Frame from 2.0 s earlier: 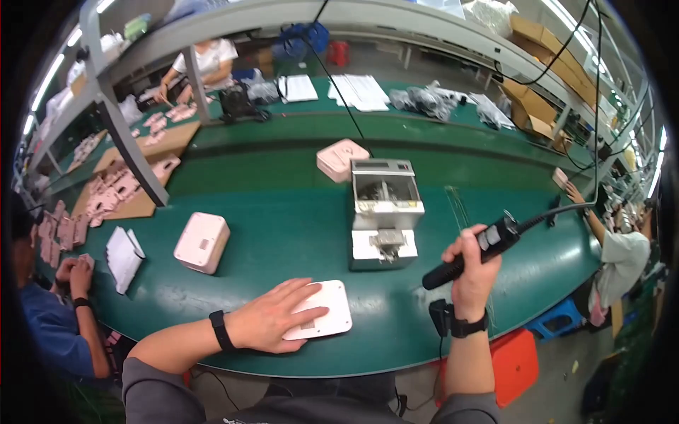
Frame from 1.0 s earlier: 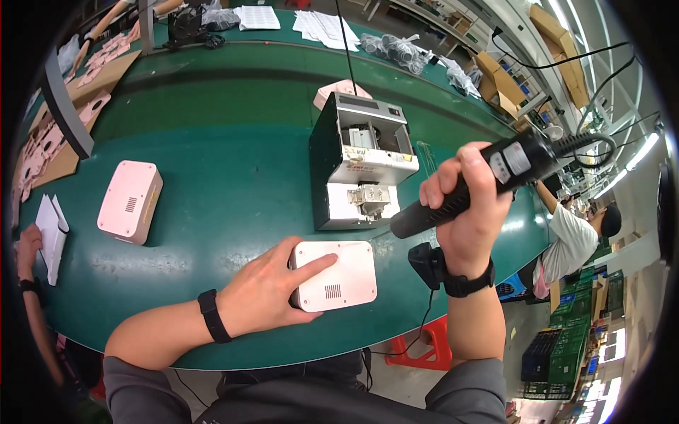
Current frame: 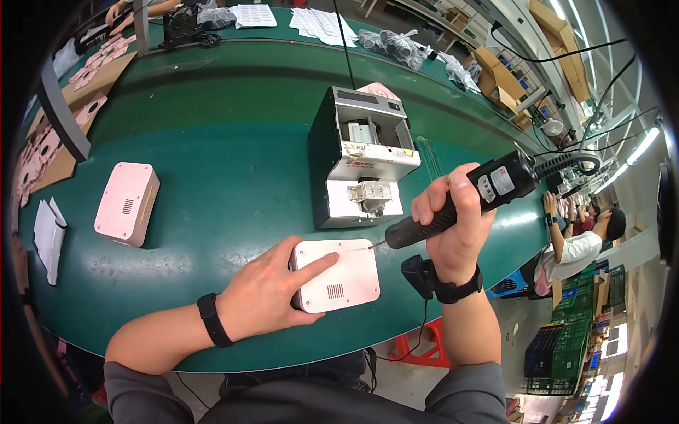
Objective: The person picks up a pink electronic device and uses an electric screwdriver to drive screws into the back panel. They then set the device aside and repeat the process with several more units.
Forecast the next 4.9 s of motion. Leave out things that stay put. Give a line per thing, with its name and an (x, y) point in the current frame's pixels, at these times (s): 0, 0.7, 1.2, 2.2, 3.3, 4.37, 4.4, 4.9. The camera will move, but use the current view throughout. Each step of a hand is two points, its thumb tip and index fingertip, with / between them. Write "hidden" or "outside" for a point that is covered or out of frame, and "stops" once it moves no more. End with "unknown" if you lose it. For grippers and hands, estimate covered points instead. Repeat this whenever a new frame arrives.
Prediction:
black electric screwdriver: (464, 199) (473, 172) (445, 189) (486, 166) (430, 180) (472, 182) (471, 192) (477, 254)
pink electronic device: (335, 275) (337, 275) (337, 276) (358, 268) (358, 268) (332, 264) stops
left hand: (318, 313)/(338, 258) (315, 313)/(336, 258) (319, 312)/(339, 259) (338, 305)/(358, 251) (331, 300)/(358, 250) (306, 300)/(329, 246) stops
right hand: (458, 176)/(452, 178) (471, 135)/(458, 140) (438, 159)/(428, 161) (488, 131)/(478, 130) (411, 160)/(403, 156) (474, 142)/(460, 145) (478, 154)/(463, 155) (496, 232)/(477, 224)

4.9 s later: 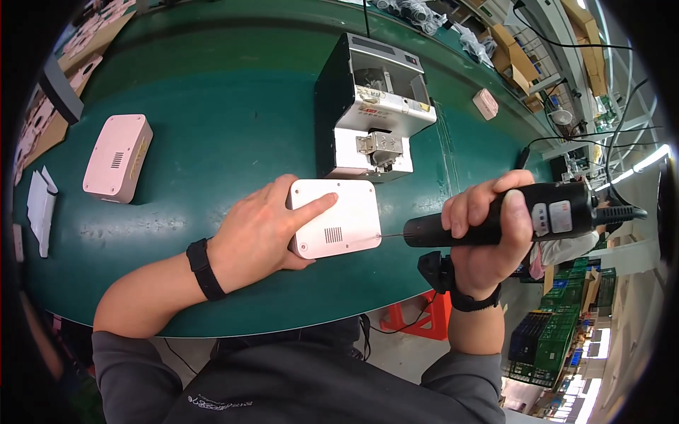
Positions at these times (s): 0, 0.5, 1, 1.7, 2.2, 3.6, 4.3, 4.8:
black electric screwdriver: (496, 219) (486, 221) (510, 141) (488, 239) (465, 237) (419, 279) (370, 267) (502, 199)
pink electronic device: (334, 217) (334, 210) (336, 218) (327, 216) (327, 214) (320, 217) stops
left hand: (300, 257)/(334, 198) (298, 254)/(335, 197) (301, 257)/(334, 196) (307, 254)/(332, 197) (304, 254)/(333, 200) (313, 251)/(335, 197) (313, 248)/(335, 200) (307, 252)/(326, 195)
right hand: (519, 197)/(498, 186) (510, 203)/(493, 189) (529, 103)/(511, 99) (525, 228)/(507, 188) (489, 235)/(473, 199) (485, 302)/(453, 201) (429, 316)/(415, 217) (547, 175)/(529, 173)

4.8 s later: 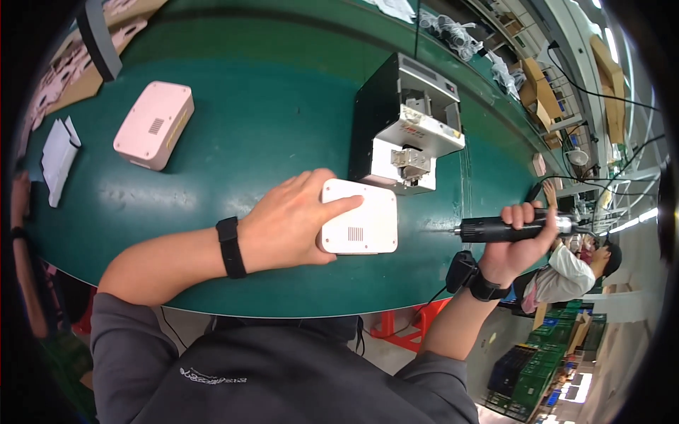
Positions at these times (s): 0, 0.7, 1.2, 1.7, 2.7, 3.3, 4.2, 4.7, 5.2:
black electric screwdriver: (511, 227) (458, 202) (455, 202) (459, 201) (528, 223) (507, 151) (497, 192) (523, 183) (522, 167)
pink electronic device: (358, 217) (341, 164) (471, 87) stops
pink electronic device: (154, 124) (154, 124) (154, 124) (156, 118) (363, 233) stops
left hand: (329, 247)/(357, 197) (258, 162)/(267, 167) (305, 67)/(300, 72) (179, 149)/(169, 107) (325, 255)/(370, 215) (320, 259)/(360, 213) (319, 259)/(361, 211) (321, 261)/(359, 217) unknown
right hand: (554, 211)/(539, 207) (482, 181)/(471, 187) (478, 181)/(467, 187) (480, 178)/(469, 186) (568, 208)/(552, 202) (523, 112)/(507, 112) (511, 168)/(501, 166) (532, 158)/(524, 154) (529, 133)/(518, 135)

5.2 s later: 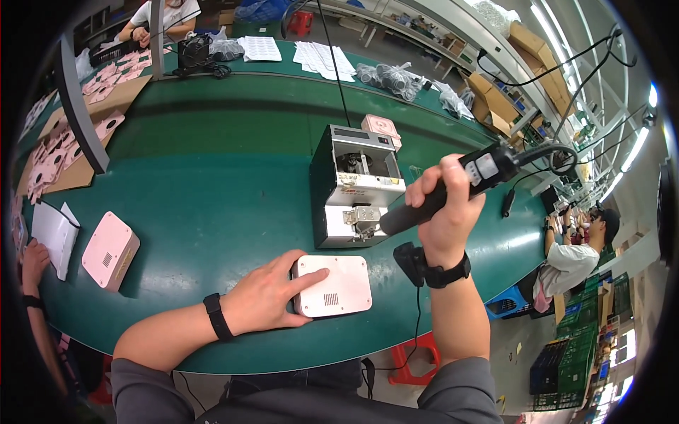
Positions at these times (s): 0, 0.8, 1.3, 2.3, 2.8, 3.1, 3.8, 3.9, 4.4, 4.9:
black electric screwdriver: (450, 191) (426, 209) (410, 211) (439, 196) (390, 222) (377, 217) (388, 212) (435, 214) (450, 180) (462, 235)
right hand: (445, 159)/(439, 164) (423, 181)/(416, 179) (416, 184)/(405, 186) (447, 160)/(430, 166) (392, 193)/(373, 182) (358, 200)/(356, 187) (386, 184)/(373, 177) (462, 175)/(440, 167) (457, 146)/(443, 148) (479, 205)/(459, 201)

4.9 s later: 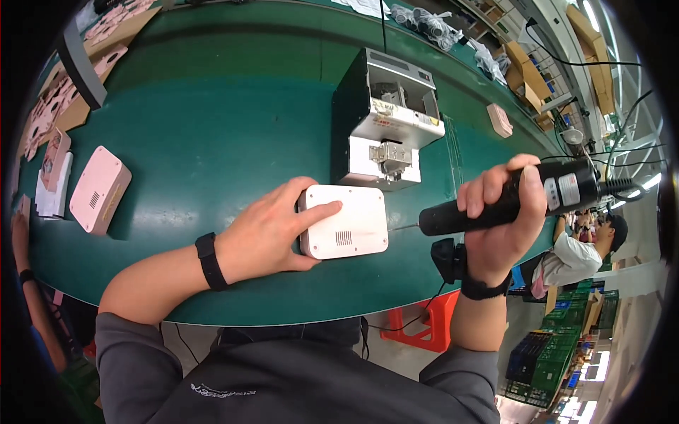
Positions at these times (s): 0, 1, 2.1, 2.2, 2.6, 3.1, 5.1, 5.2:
black electric screwdriver: (509, 200) (452, 221) (515, 160) (507, 140) (495, 195) (478, 245) (449, 264) (444, 263)
pink electronic device: (344, 222) (324, 236) (354, 221) (354, 223) (335, 219) stops
right hand: (535, 172)/(511, 161) (500, 195)/(495, 199) (538, 129)/(520, 121) (521, 106)/(503, 102) (521, 162)/(492, 150) (514, 233)/(486, 204) (519, 284)/(486, 205) (508, 293)/(479, 204)

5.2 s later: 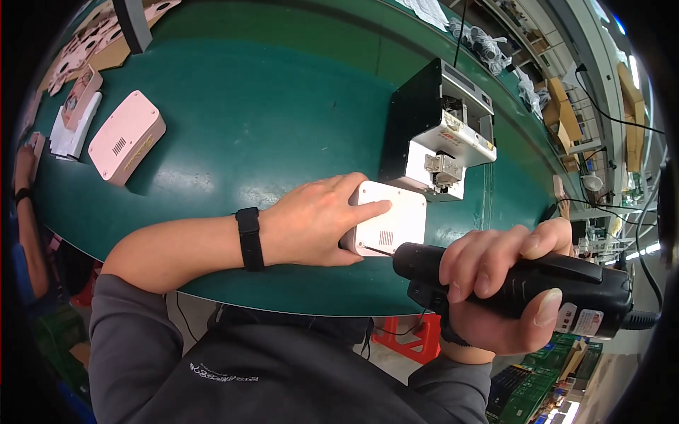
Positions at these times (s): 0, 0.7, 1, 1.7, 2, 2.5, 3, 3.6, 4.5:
black electric screwdriver: (510, 284) (457, 278) (473, 271) (483, 203) (471, 198) (469, 199) (471, 199) (502, 216) (545, 209)
pink electronic device: (388, 219) (378, 219) (381, 217) (399, 293) (408, 198) (431, 10) stops
pink electronic device: (127, 138) (127, 138) (127, 138) (127, 138) (127, 138) (127, 138) (125, 142) (390, 250) (394, 236)
left hand: (353, 251)/(386, 204) (350, 250)/(383, 208) (352, 249)/(385, 207) (334, 264)/(346, 213) (273, 161)/(305, 182) (303, 93)/(294, 82) (134, 190)/(112, 136) (347, 281)/(393, 241) (354, 263)/(399, 225)
right hand: (563, 316)/(542, 238) (496, 317)/(497, 244) (535, 290)/(516, 223) (506, 180)/(494, 186) (492, 174)/(480, 182) (491, 174)/(478, 183) (492, 175)/(481, 183) (530, 193)/(516, 194) (571, 183)/(553, 177)

